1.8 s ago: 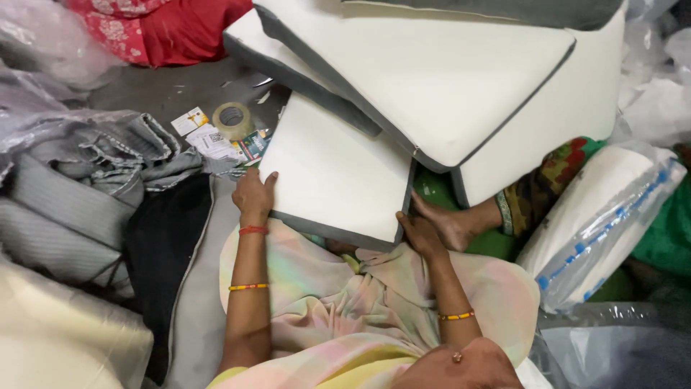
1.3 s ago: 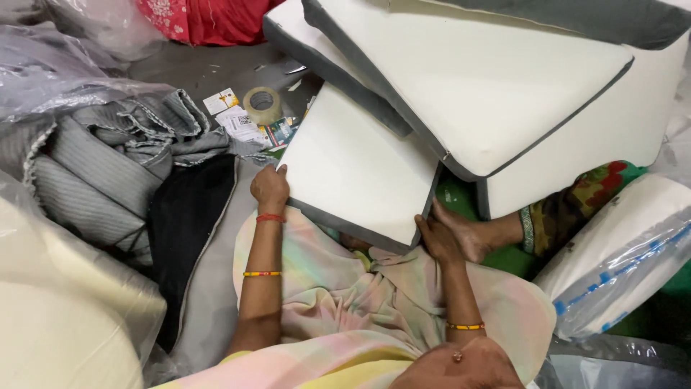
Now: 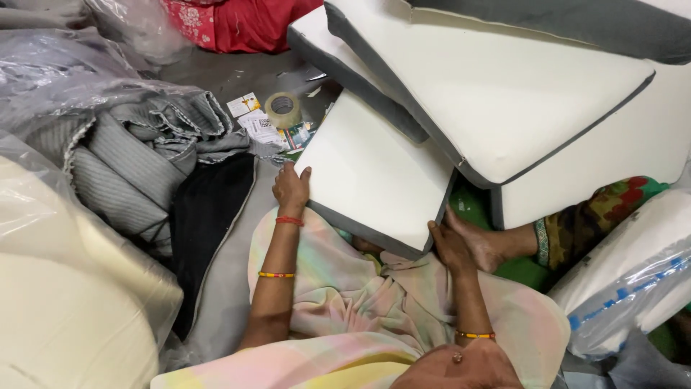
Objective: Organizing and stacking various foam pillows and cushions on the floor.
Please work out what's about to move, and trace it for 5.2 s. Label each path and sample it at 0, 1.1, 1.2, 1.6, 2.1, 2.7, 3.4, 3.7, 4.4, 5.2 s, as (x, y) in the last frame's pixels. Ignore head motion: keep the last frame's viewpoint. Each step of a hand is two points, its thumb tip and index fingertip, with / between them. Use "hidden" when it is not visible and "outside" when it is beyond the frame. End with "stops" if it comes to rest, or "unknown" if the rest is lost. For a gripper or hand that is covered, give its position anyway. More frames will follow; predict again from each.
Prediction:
right hand: (429, 221)/(433, 219) (430, 220)/(434, 217) (430, 220)/(434, 217) (429, 220)/(435, 217) (429, 220)/(435, 216) (430, 220)/(435, 218) (431, 220)/(438, 212) (430, 219)/(437, 217) (430, 220)/(432, 222) (450, 212)/(449, 217)

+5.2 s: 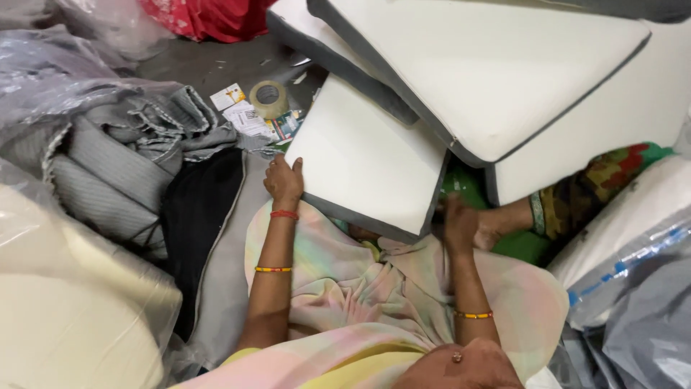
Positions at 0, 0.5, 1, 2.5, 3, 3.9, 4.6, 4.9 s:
left hand: (301, 161)/(282, 157) (300, 158)/(281, 158) (300, 159)/(282, 159) (314, 132)/(296, 136) (309, 147)/(289, 154) stops
right hand: (446, 197)/(446, 202) (480, 136)/(494, 131) (472, 168)/(481, 172) (370, 230)/(387, 201) (371, 230)/(388, 201) (371, 235)/(383, 204) stops

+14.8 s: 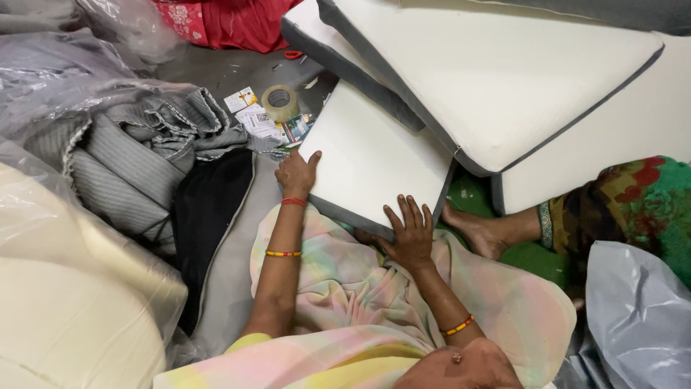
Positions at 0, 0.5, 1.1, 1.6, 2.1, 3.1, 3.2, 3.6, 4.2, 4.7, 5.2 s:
plastic-wrapped rolled white and grey pillow: hidden hidden hidden hidden hidden hidden hidden hidden (510, 67) (338, 188) (326, 184)
left hand: (320, 154)/(296, 156) (320, 153)/(295, 156) (320, 153)/(295, 155) (320, 153)/(296, 154) (320, 153)/(296, 156) (320, 153)/(296, 155) (321, 153)/(295, 154) (316, 142)/(289, 135) (316, 142)/(299, 130) (345, 167)/(334, 131) (371, 181)/(370, 156)
right hand: (375, 236)/(386, 206) (374, 235)/(387, 205) (374, 235)/(387, 205) (374, 234)/(386, 205) (374, 235)/(386, 205) (375, 234)/(387, 204) (375, 234)/(387, 204) (375, 234)/(387, 204) (384, 234)/(401, 206) (408, 204)/(434, 173) (429, 211)/(454, 182)

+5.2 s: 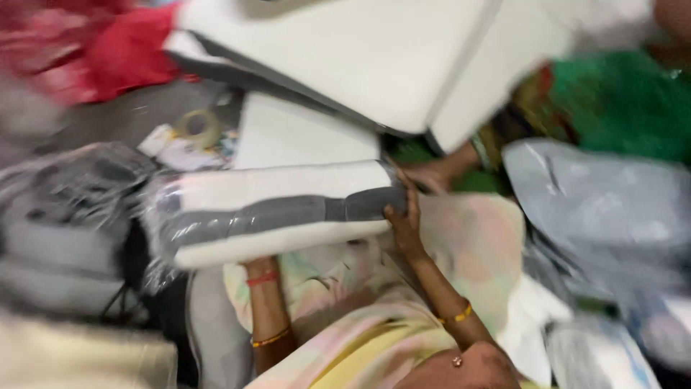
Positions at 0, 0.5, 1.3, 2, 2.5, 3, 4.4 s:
plastic-wrapped rolled white and grey pillow: (281, 214) (559, 255) (559, 299) (561, 321) stops
left hand: (327, 196)/(320, 172) (479, 222)/(490, 211) (389, 220)/(393, 211) (316, 183)/(291, 165) (291, 164)/(269, 173) (279, 167)/(263, 179) (275, 172)/(258, 179)
right hand: (388, 212)/(405, 176) (651, 381)/(630, 358) (535, 283)/(592, 279) (535, 265)/(563, 247) (396, 177)/(418, 158) (406, 180)/(418, 165) (358, 236)/(365, 197)

